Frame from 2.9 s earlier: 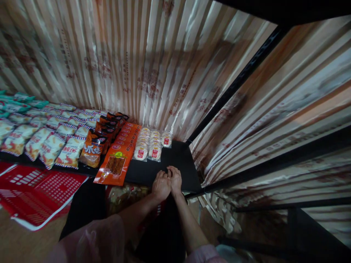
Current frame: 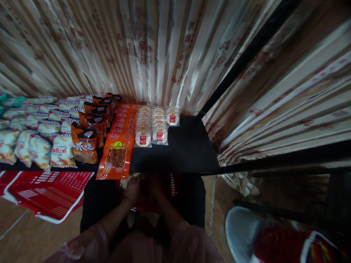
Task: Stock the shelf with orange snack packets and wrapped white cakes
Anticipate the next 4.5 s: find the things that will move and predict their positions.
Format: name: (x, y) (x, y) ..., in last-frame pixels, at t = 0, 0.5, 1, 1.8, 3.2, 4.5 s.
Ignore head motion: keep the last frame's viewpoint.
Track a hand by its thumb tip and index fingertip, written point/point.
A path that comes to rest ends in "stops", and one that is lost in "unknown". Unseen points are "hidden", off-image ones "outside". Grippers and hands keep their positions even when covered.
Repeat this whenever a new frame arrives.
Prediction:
wrapped white cake with red label: hidden hidden hidden (147, 182) (176, 158) (182, 133)
left hand: (138, 186)/(140, 176) (141, 179)/(141, 175) (141, 181)/(141, 178) (140, 185)/(143, 187) (167, 158)/(168, 155) (180, 145)/(179, 135)
right hand: (148, 180)/(143, 180) (149, 178)/(146, 178) (153, 181)/(149, 178) (156, 185)/(155, 179) (183, 160)/(182, 156) (188, 135)/(187, 133)

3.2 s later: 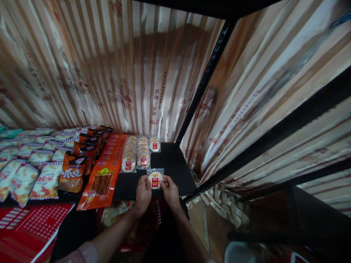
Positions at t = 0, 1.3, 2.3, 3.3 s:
wrapped white cake with red label: (155, 180) (161, 158) (156, 149) (156, 148)
left hand: (148, 180)/(149, 178) (160, 168)/(159, 160) (162, 155)/(162, 152) (160, 156)/(162, 152)
right hand: (161, 180)/(161, 178) (166, 159)/(166, 158) (161, 151)/(160, 150) (160, 150)/(161, 148)

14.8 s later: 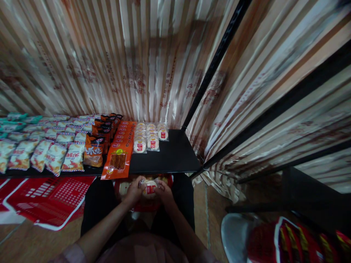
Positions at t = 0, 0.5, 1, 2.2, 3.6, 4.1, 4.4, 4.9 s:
wrapped white cake with red label: (150, 188) (150, 189) (156, 181) (167, 156) (168, 140) (166, 137) stops
left hand: (145, 184)/(146, 183) (147, 184)/(152, 181) (152, 177)/(153, 168) (161, 160)/(162, 154) (167, 151)/(168, 145) stops
right hand: (153, 188)/(155, 181) (153, 187)/(152, 183) (158, 179)/(157, 176) (172, 155)/(171, 154) (172, 141)/(172, 141) (171, 139)/(169, 138) stops

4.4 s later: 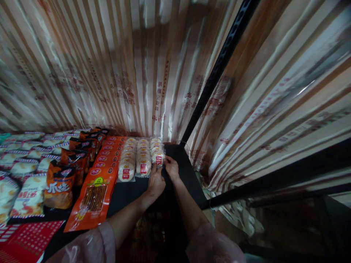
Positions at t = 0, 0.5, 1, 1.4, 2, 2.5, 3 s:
left hand: (160, 178)/(162, 167) (159, 179)/(161, 167) (159, 179)/(162, 168) (161, 179)/(161, 169) (162, 188)/(162, 179) (157, 205)/(160, 193) (149, 228)/(153, 213)
right hand: (165, 159)/(163, 157) (164, 161)/(164, 156) (164, 161)/(165, 157) (166, 162)/(166, 160) (165, 177)/(162, 171) (161, 192)/(156, 185) (152, 212)/(144, 207)

